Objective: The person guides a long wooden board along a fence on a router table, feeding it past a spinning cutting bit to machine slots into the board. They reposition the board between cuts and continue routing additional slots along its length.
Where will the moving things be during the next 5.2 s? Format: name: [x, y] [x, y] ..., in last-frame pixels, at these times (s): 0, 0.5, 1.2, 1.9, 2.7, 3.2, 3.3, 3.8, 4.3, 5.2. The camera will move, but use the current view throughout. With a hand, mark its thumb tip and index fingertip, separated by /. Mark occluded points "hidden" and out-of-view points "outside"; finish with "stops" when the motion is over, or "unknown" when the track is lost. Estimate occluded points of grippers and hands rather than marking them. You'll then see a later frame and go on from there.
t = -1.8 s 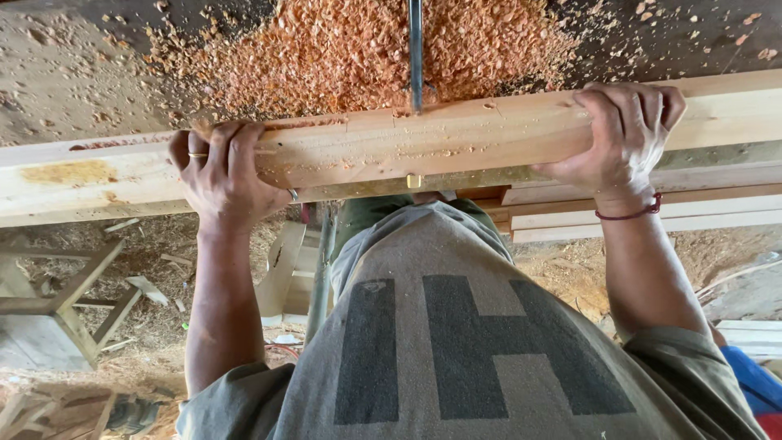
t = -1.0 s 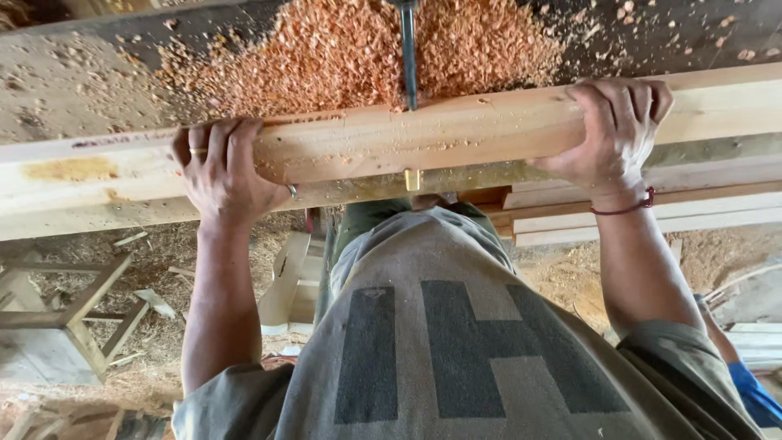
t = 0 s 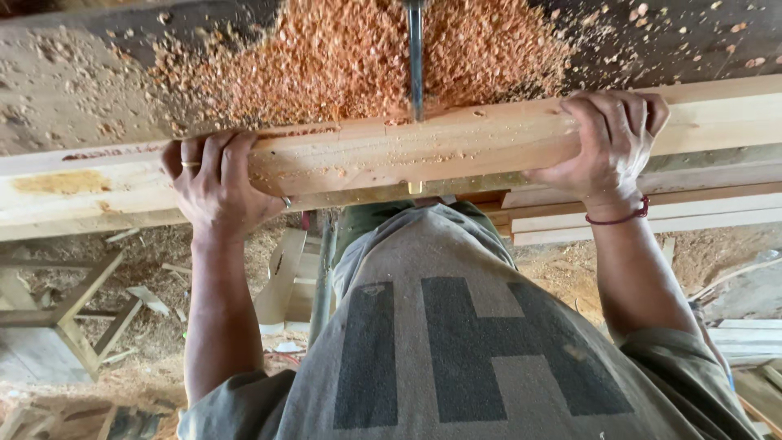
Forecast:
long pale wooden board: [398, 152] [400, 132] [394, 159] [394, 148] [394, 138] [390, 157] [390, 155] [392, 141] [387, 156] [385, 153]
left hand: [251, 157]/[248, 134] [235, 140]/[237, 114] [252, 168]/[245, 139] [242, 163]/[240, 134] [237, 153]/[231, 121] [246, 165]/[238, 140] [252, 162]/[236, 141] [246, 138]/[237, 114] [240, 166]/[233, 142] [229, 164]/[226, 140]
right hand: [515, 162]/[567, 113] [523, 139]/[570, 95] [505, 170]/[558, 116] [507, 159]/[558, 111] [511, 148]/[563, 107] [502, 168]/[551, 118] [503, 167]/[550, 118] [509, 148]/[565, 98] [501, 165]/[546, 120] [503, 158]/[548, 118]

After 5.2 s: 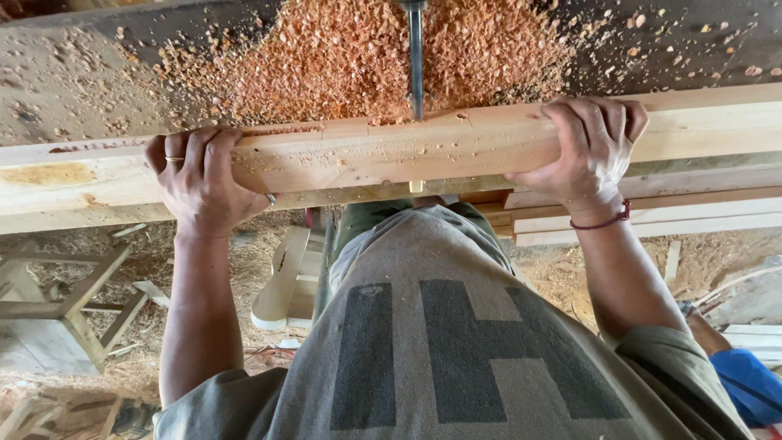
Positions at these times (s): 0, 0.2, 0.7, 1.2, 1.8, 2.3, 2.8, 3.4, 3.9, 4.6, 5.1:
long pale wooden board: [386, 152] [387, 149] [387, 130] [386, 160] [384, 154] [382, 151] [380, 132] [388, 160] [384, 157] [382, 147] [382, 155]
left hand: [233, 160]/[230, 136] [231, 158]/[230, 136] [239, 132]/[218, 113] [240, 168]/[233, 144] [226, 157]/[226, 140] [220, 161]/[220, 137] [221, 137]/[209, 112] [229, 172]/[224, 147] [220, 170]/[218, 148] [218, 153]/[207, 132] [243, 164]/[215, 141]
right hand: [504, 158]/[549, 118] [501, 163]/[549, 117] [507, 143]/[553, 100] [499, 163]/[544, 123] [494, 165]/[541, 118] [494, 160]/[542, 117] [498, 141]/[547, 96] [537, 153]/[576, 117] [513, 171]/[574, 117] [524, 154]/[576, 106] [522, 162]/[577, 111]

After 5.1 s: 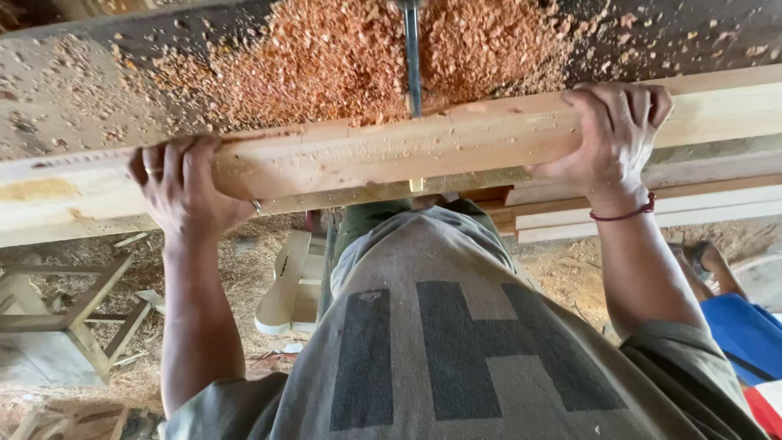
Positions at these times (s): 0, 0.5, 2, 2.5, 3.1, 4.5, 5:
long pale wooden board: [380, 153] [376, 158] [372, 136] [370, 167] [370, 161] [369, 154] [368, 148]
left hand: [242, 167]/[213, 145] [209, 174]/[207, 151] [197, 152]/[187, 127] [216, 185]/[207, 161] [214, 177]/[202, 157] [202, 168]/[196, 153] [199, 161]/[191, 148]
right hand: [519, 155]/[572, 102] [510, 165]/[560, 113] [522, 140]/[567, 95] [497, 185]/[551, 118] [503, 168]/[553, 114] [506, 153]/[555, 107] [508, 149]/[555, 104]

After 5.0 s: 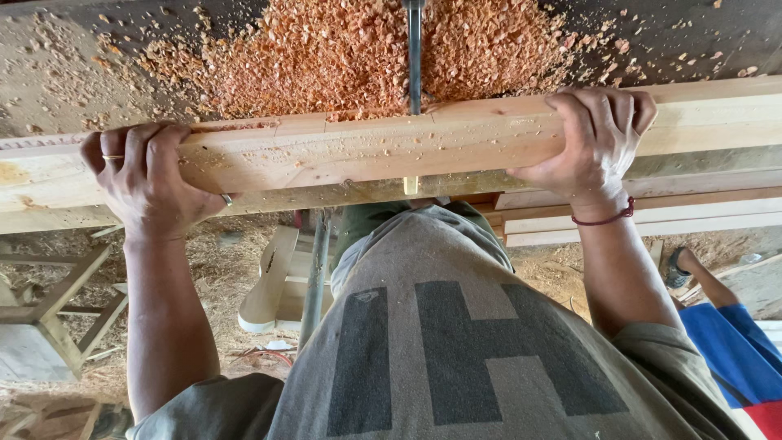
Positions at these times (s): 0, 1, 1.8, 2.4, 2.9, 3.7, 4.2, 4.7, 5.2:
long pale wooden board: [363, 148] [361, 155] [368, 154] [390, 153] [407, 152] [417, 136] stops
left hand: [186, 154]/[178, 140] [195, 163]/[177, 140] [207, 161]/[192, 141] [222, 170]/[214, 142] [248, 165]/[249, 135] [264, 159]/[252, 123] [262, 175]/[243, 123] [124, 153]/[31, 194] [114, 120]/[55, 186]
right hand: [504, 154]/[553, 112] [500, 150]/[550, 107] [506, 156]/[557, 107] [526, 156]/[575, 116] [564, 149]/[602, 123] outside outside outside outside

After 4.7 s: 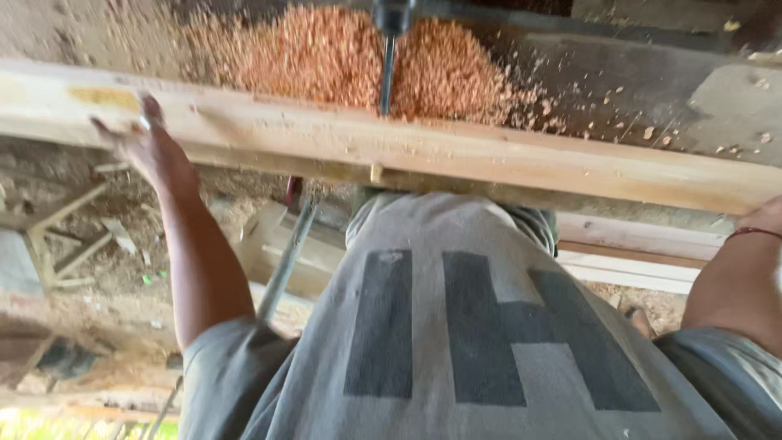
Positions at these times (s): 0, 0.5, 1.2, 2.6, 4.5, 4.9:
long pale wooden board: [397, 144] [401, 140] [385, 136] [372, 137] [398, 141] [399, 139]
left hand: [160, 98]/[77, 113] [158, 70]/[96, 111] [101, 50]/[46, 81] [72, 39]/[19, 66] [165, 87]/[106, 107] [147, 89]/[126, 53]
right hand: outside/[781, 143] outside outside outside outside outside

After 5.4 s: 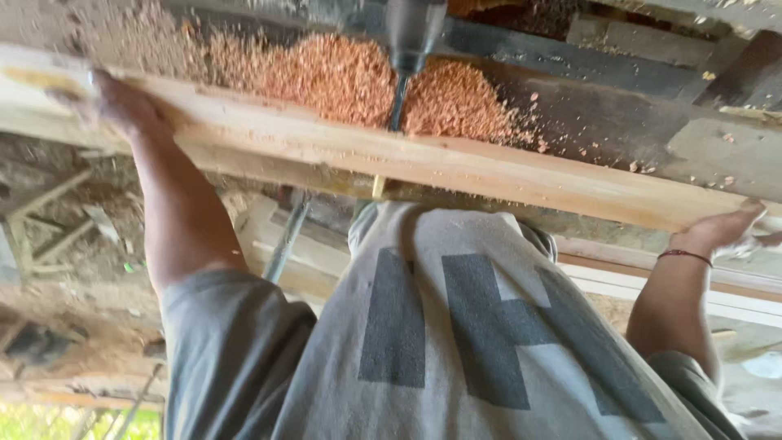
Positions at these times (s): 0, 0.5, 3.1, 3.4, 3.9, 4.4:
long pale wooden board: [373, 153] [386, 153] [415, 166] [405, 161] [432, 162] [423, 156]
left hand: [97, 66]/[28, 53] [123, 70]/[93, 28] [227, 144]/[171, 131] [83, 92]/[8, 83] [148, 88]/[123, 73] [211, 106]/[172, 82]
right hand: [778, 200]/outside outside [689, 199]/[755, 198] [502, 202]/[545, 162] [574, 212]/[595, 194] [520, 188]/[543, 160]

